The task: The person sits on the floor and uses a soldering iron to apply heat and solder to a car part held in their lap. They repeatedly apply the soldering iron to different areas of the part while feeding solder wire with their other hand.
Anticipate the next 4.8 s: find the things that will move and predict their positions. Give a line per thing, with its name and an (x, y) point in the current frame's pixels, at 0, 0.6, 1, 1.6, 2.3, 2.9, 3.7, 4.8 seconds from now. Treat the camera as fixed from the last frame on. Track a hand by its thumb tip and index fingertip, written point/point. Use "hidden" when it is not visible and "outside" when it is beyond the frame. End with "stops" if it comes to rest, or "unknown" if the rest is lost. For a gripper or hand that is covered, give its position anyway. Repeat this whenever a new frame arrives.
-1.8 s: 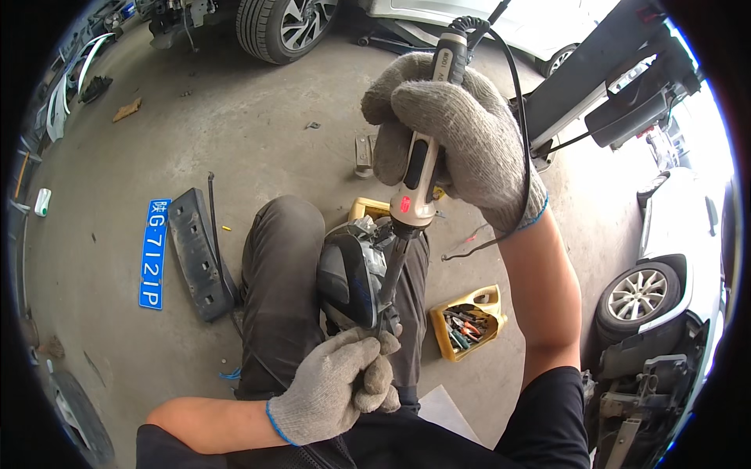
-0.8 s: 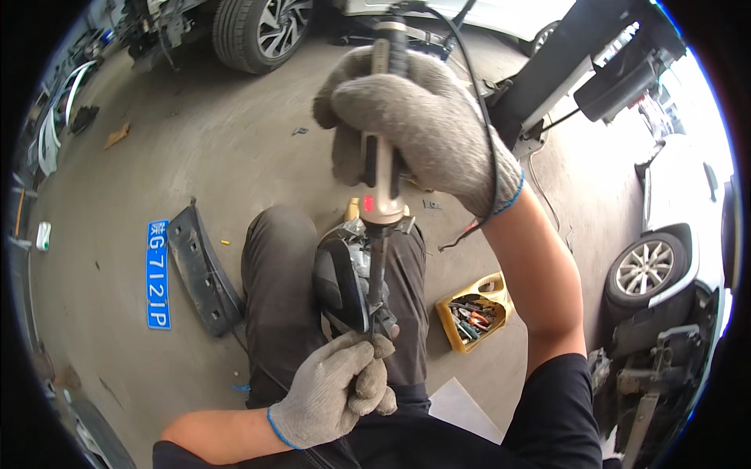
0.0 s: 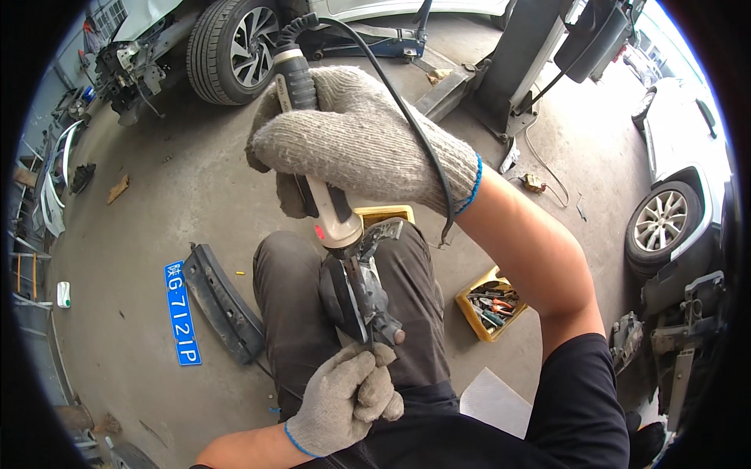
corded soldering iron: (336, 220) (333, 225) (336, 225) (335, 226) (335, 227) (332, 227) (364, 188) (358, 212)
left hand: (368, 351)/(392, 353) (370, 351)/(392, 354) (370, 353)/(392, 355) (371, 353)/(393, 355) (370, 352)/(391, 357) (377, 356)/(401, 351) (382, 359)/(407, 351) (382, 357)/(402, 358)
right hand: (257, 154)/(266, 155) (260, 157)/(277, 163) (258, 157)/(267, 150) (248, 162)/(263, 147) (247, 167)/(262, 155) (248, 147)/(273, 151) (323, 89)/(319, 110) (317, 116)/(314, 131)

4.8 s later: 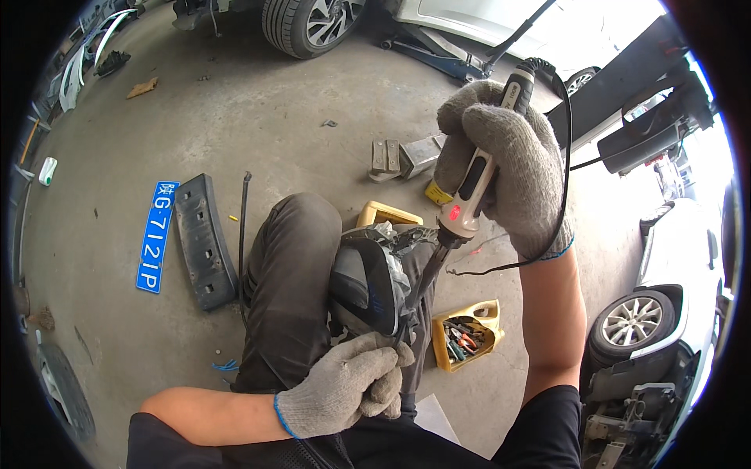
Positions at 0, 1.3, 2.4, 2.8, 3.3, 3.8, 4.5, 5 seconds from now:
corded soldering iron: (464, 211) (506, 230) (527, 232) (504, 228) (484, 236) (469, 235) (456, 232) (457, 226)
long thin black welding rod: (248, 334) (247, 329) (249, 317) (253, 305) (246, 323) (246, 331) (249, 334) (260, 334)
left hand: (390, 353)/(408, 360) (395, 353)/(412, 358) (395, 369)/(416, 370) (392, 365)/(410, 368) (390, 366)/(410, 364) (391, 368)/(413, 362) (389, 370)/(411, 367) (383, 368)/(409, 363)
right hand: (477, 114)/(448, 121) (542, 159)/(516, 156) (573, 156)/(544, 146) (551, 142)/(516, 140) (522, 125)/(487, 125) (493, 118)/(452, 112) (448, 121)/(422, 123) (432, 122)/(410, 126)

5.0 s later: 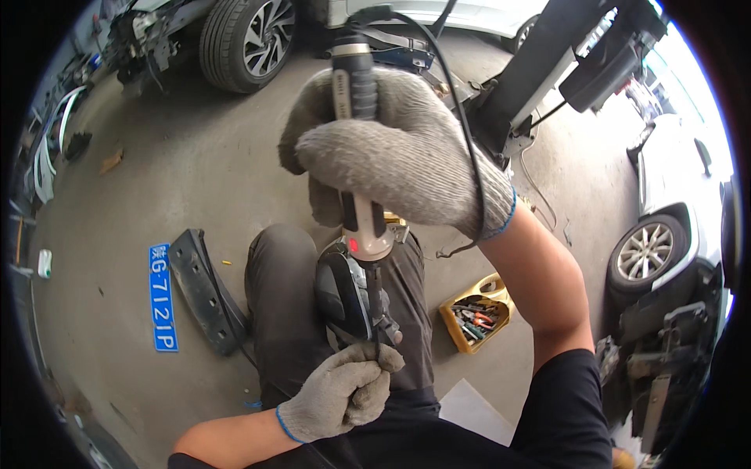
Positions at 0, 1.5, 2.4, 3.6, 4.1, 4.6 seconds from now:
long thin black welding rod: (255, 365) (262, 367) (259, 366) (251, 344) (244, 342) (238, 342)
right hand: (295, 150)/(302, 151) (286, 170)/(289, 161) (278, 181)/(282, 169) (296, 172)/(298, 173) (296, 168)/(301, 162) (355, 109)/(338, 121)

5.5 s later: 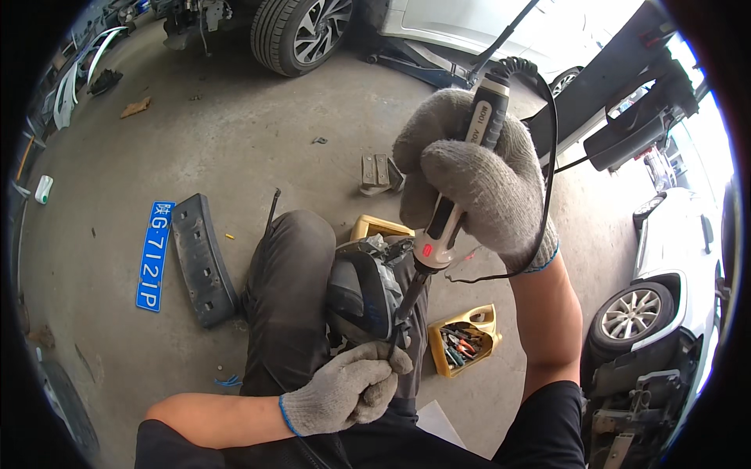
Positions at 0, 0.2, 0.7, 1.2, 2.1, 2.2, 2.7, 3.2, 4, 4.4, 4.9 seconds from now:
corded soldering iron: (437, 243) (434, 243) (435, 242) (435, 242) (460, 230) (458, 230) (472, 228) (485, 230) (486, 282) (476, 290) (476, 291)
long thin black welding rod: (248, 319) (248, 319) (249, 317) (254, 311) (240, 353) (240, 353) (241, 357) (244, 357) (252, 357) stops
left hand: (386, 372)/(405, 369) (386, 369)/(406, 369) (388, 371)/(408, 363) (392, 374)/(411, 365) (396, 386)/(417, 383) (397, 389)/(416, 386) (401, 385)/(416, 388) (403, 385)/(416, 387) (395, 389)/(410, 390) stops
right hand: (428, 151)/(412, 154) (418, 152)/(404, 153) (416, 150)/(404, 152) (421, 149)/(405, 148) (480, 134)/(453, 141) (475, 140)/(450, 144) (504, 149)/(477, 149) (513, 175)/(493, 173) (525, 244)/(518, 247) (516, 257)/(508, 253) (508, 262)/(502, 266)

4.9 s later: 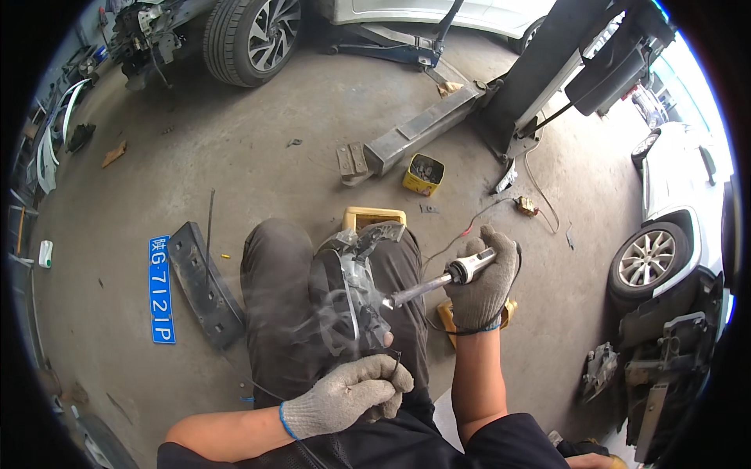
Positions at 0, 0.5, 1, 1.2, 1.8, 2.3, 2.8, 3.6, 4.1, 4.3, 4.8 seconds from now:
corded soldering iron: (465, 269) (473, 263) (479, 242) (476, 236) (482, 236) (476, 231) (464, 212) (468, 224) (492, 245) (503, 300) (497, 386)
long thin black welding rod: (243, 376) (240, 375) (235, 373) (233, 374) (234, 374) (234, 374) (234, 375) (233, 372) (253, 361) (262, 355) (264, 367)
left hand: (389, 388)/(406, 387) (392, 388)/(408, 388) (395, 392)/(412, 392) (393, 394)/(411, 394) (394, 391)/(413, 391) (395, 391)/(412, 393) (393, 391)/(411, 393) (390, 393)/(409, 393) (370, 397)/(388, 386) (355, 389)/(371, 381) (356, 368)/(365, 366)
right hand: (494, 231)/(488, 237) (516, 210)/(503, 209) (527, 173)/(504, 166) (517, 161)/(494, 158) (526, 158)/(498, 150) (525, 145)/(494, 137) (483, 130)/(461, 132) (501, 157)/(481, 153) (557, 220)/(527, 212) (570, 305)/(549, 281) (539, 425)/(530, 388)

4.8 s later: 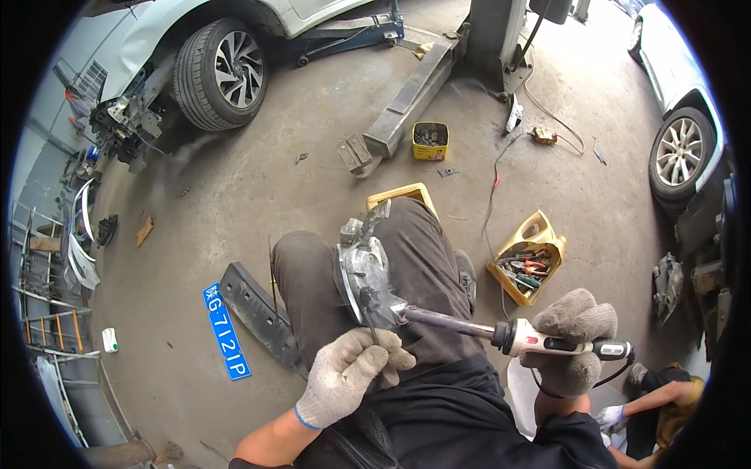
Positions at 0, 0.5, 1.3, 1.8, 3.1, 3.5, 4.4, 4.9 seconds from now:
corded soldering iron: (523, 339) (488, 370) (449, 404) (416, 416) (390, 430) (367, 431) (366, 428) (374, 427)
long thin black welding rod: (298, 365) (281, 389) (257, 383) (254, 379) (259, 386) (258, 387) (282, 364) (286, 361)
left hand: (382, 348)/(396, 344) (390, 343)/(401, 344) (396, 338)/(408, 342) (395, 343)/(406, 339) (396, 340)/(410, 339) (393, 340)/(406, 338) (385, 336)/(403, 335) (382, 333)/(402, 334)
right hand: (577, 378)/(566, 333) (515, 432)/(520, 381) (453, 462)/(477, 432) (422, 451)/(423, 439) (412, 450)/(378, 449) (386, 454)/(352, 448) (380, 462)/(354, 444) outside/(351, 453)

